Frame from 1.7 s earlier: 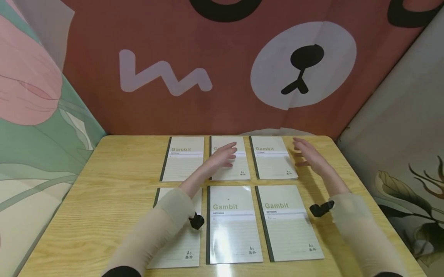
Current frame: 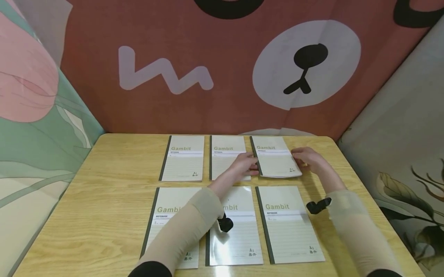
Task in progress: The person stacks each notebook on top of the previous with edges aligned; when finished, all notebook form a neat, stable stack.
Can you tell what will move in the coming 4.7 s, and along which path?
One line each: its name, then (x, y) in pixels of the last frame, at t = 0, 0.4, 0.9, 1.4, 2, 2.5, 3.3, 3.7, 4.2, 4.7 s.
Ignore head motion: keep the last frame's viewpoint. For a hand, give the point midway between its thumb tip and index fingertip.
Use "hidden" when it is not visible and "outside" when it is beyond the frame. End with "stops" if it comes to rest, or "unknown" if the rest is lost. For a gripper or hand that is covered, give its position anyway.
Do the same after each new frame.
white Gambit notebook: (275, 156) (276, 156) (263, 149) (241, 148) (232, 152) (230, 155) (228, 156) (228, 156) (229, 156) (229, 161)
left hand: (257, 156) (261, 158) (246, 151) (224, 151) (215, 155) (213, 156) (212, 157) (213, 157) (213, 156) (208, 148)
right hand: (294, 153) (293, 153) (282, 148) (261, 148) (252, 151) (249, 153) (248, 154) (248, 155) (248, 155) (251, 149)

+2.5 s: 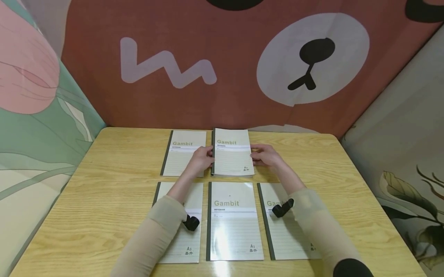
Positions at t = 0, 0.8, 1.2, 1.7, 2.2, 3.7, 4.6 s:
white Gambit notebook: (184, 152) (184, 152) (184, 152) (184, 152) (184, 152) (184, 151) (208, 144)
left hand: (215, 152) (214, 153) (214, 153) (215, 152) (210, 144) (162, 137) (190, 139)
right hand: (251, 150) (250, 151) (250, 151) (250, 151) (253, 145) (206, 141) (228, 138)

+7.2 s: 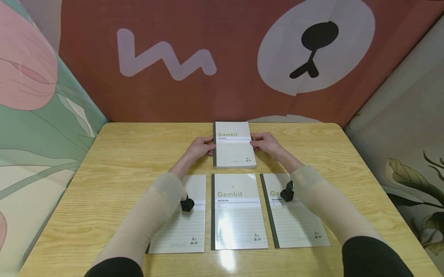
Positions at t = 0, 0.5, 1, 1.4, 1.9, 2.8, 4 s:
white Gambit notebook: (291, 211) (291, 211) (291, 211) (291, 211) (291, 211) (295, 208) (267, 159)
left hand: (216, 140) (216, 140) (215, 138) (237, 139) (273, 169) (271, 176) (242, 148)
right hand: (252, 138) (252, 138) (258, 134) (290, 138) (315, 163) (313, 184) (285, 145)

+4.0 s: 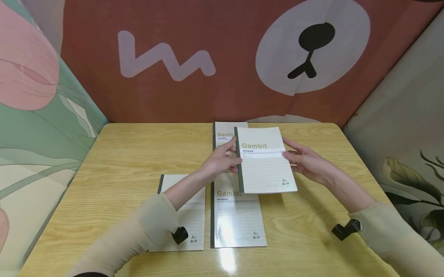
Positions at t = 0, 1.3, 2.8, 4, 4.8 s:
white Gambit notebook: (265, 158) (233, 140) stops
left hand: (240, 148) (216, 135) (216, 136) (216, 137) (209, 126)
right hand: (283, 144) (250, 131) (250, 133) (251, 134) (262, 138)

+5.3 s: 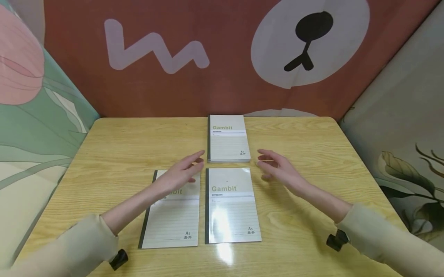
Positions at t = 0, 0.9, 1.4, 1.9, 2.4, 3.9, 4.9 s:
glossy white Gambit notebook: (232, 204) (232, 204) (235, 202) (234, 202) (233, 196) (230, 127) (229, 133)
left hand: (205, 157) (206, 171) (205, 176) (209, 185) (209, 179) (211, 120) (211, 126)
right hand: (260, 157) (254, 179) (255, 184) (258, 187) (258, 180) (252, 120) (247, 126)

